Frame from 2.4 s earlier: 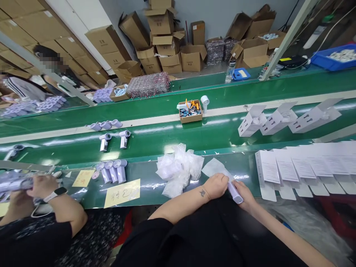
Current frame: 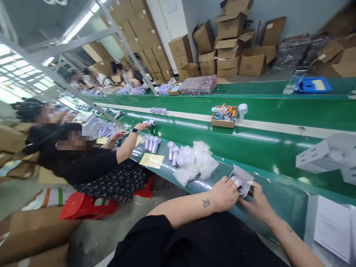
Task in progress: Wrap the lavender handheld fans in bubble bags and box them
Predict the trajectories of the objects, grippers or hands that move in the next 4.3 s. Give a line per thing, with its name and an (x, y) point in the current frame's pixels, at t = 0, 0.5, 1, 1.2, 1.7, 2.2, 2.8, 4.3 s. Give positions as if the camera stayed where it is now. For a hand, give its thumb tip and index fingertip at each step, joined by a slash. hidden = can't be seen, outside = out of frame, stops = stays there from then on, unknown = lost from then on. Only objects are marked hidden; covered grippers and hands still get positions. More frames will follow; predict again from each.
lavender handheld fan: (171, 150) (171, 150) (174, 146) (205, 157) (225, 180) (243, 193) (252, 199) (256, 209)
bubble bag: hidden hidden hidden (190, 157) (220, 147) (234, 180) (245, 170) (256, 207)
white product box: (243, 183) (290, 146) stops
left hand: (238, 195)/(236, 192) (165, 151)/(166, 153) (171, 150)/(174, 155) (190, 151)/(193, 156) (214, 149)/(215, 149) (232, 174)/(233, 170) (240, 179)/(242, 178) (247, 212)/(262, 193)

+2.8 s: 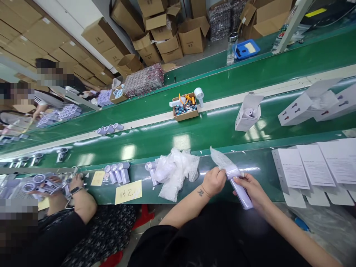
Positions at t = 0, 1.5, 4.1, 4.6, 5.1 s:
lavender handheld fan: (239, 186) (246, 206) (234, 179) (223, 120) hidden
lavender handheld fan: (151, 172) (151, 172) (151, 172) (153, 174) (158, 177)
bubble bag: (222, 161) (245, 207) (232, 181) (220, 121) hidden
white product box: (290, 172) (290, 172) (239, 165) (239, 113) (254, 111)
left hand: (222, 173)/(223, 170) (240, 220)/(245, 189) (231, 189)/(232, 191) (151, 188)/(148, 184) (148, 194)/(155, 194)
right hand: (234, 178)/(238, 177) (255, 220)/(264, 231) (230, 187)/(226, 178) (217, 124)/(222, 118) (166, 175)/(167, 180)

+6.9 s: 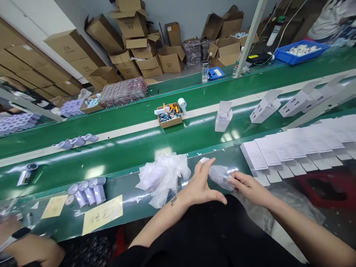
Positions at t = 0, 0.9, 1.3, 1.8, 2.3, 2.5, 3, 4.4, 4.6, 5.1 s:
lavender handheld fan: (221, 177) (201, 157) (213, 174) hidden hidden hidden hidden hidden hidden hidden
lavender handheld fan: hidden (128, 185) (128, 185) (128, 185) (123, 188) (144, 180) (211, 175) (217, 189) (215, 192) (214, 201)
bubble bag: (220, 177) (200, 157) (211, 172) hidden hidden hidden hidden hidden hidden hidden
bubble bag: hidden hidden hidden hidden hidden hidden (187, 159) (202, 176) (200, 182) (212, 199)
white product box: (255, 159) (208, 168) (212, 171) (222, 134) (226, 118) stops
left hand: (224, 193)/(218, 170) (189, 157)/(188, 158) (208, 177)/(209, 171) (154, 179)/(155, 176) (124, 194)/(124, 202) (140, 193)/(144, 199) (188, 168)/(188, 166) (197, 179)/(199, 179) (199, 190)/(201, 189) (205, 202)/(206, 201)
right hand: (230, 179)/(232, 187) (214, 165)/(210, 156) (210, 183)/(208, 169) unknown

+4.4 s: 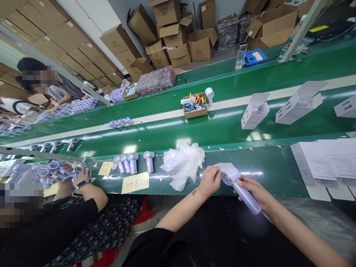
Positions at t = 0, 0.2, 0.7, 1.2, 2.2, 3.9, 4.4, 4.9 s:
lavender handheld fan: (240, 188) (237, 191) (236, 199) (255, 188) (236, 149) hidden hidden hidden
lavender handheld fan: (149, 160) (149, 160) (149, 160) (149, 160) (149, 160) (154, 159) (229, 163) (236, 167)
bubble bag: (224, 171) (221, 177) (233, 197) (256, 189) (238, 149) hidden hidden hidden
bubble bag: hidden hidden hidden hidden hidden hidden (194, 157) (220, 159)
white product box: (311, 166) (311, 166) (311, 166) (311, 166) (234, 153) (259, 112) stops
left hand: (219, 173)/(221, 174) (220, 184)/(222, 184) (225, 197)/(226, 197) (246, 181)/(245, 179) (230, 157)/(229, 148) (153, 160)/(157, 165) (200, 166)/(202, 166) (210, 149)/(213, 152)
right hand: (236, 181)/(234, 178) (229, 183)/(231, 176) (240, 193)/(243, 194) (285, 191)/(278, 183) (248, 162)/(245, 147) (206, 149)/(208, 148) (222, 156)/(225, 154) (232, 163)/(232, 160)

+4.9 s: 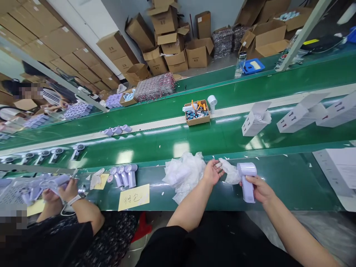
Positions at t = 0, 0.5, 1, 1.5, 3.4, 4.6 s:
lavender handheld fan: (247, 180) (256, 169) (274, 194) (252, 225) (278, 209) (302, 179)
bubble bag: (230, 171) (233, 167) (227, 172) (228, 189) (249, 194) (277, 179)
white product box: (337, 177) (337, 177) (337, 177) (337, 177) (337, 177) (330, 169)
left hand: (218, 160)/(222, 164) (234, 172)/(234, 174) (230, 168)/(224, 169) (235, 195)/(230, 192) (254, 194)/(257, 195) (271, 174)/(262, 172)
right hand: (245, 177)/(243, 173) (246, 165)/(246, 163) (256, 183)/(250, 177) (247, 204)/(240, 195) unknown

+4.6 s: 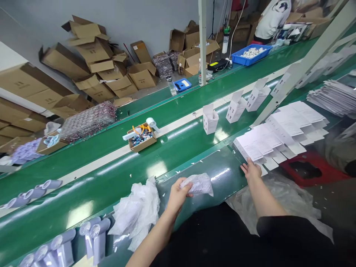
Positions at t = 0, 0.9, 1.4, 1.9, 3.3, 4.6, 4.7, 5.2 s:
lavender handheld fan: (197, 185) (187, 188) hidden hidden hidden hidden hidden hidden
lavender handheld fan: (100, 239) (100, 239) (100, 239) (96, 244) (192, 187) (219, 182) (220, 178) (214, 217)
bubble bag: (199, 185) (187, 186) hidden hidden hidden hidden hidden hidden
bubble bag: hidden hidden hidden hidden (176, 196) (204, 180) (206, 179) (194, 187)
white product box: (248, 151) (193, 184) (204, 141) (208, 125) stops
left hand: (191, 183)/(189, 183) (189, 197)/(186, 187) (105, 233)/(110, 230) (85, 259)/(93, 266) (177, 189)/(171, 178) (204, 175)/(209, 171) (203, 174)/(206, 170) (193, 198)/(193, 196)
right hand: (247, 157)/(253, 160) (188, 204)/(188, 190) unknown

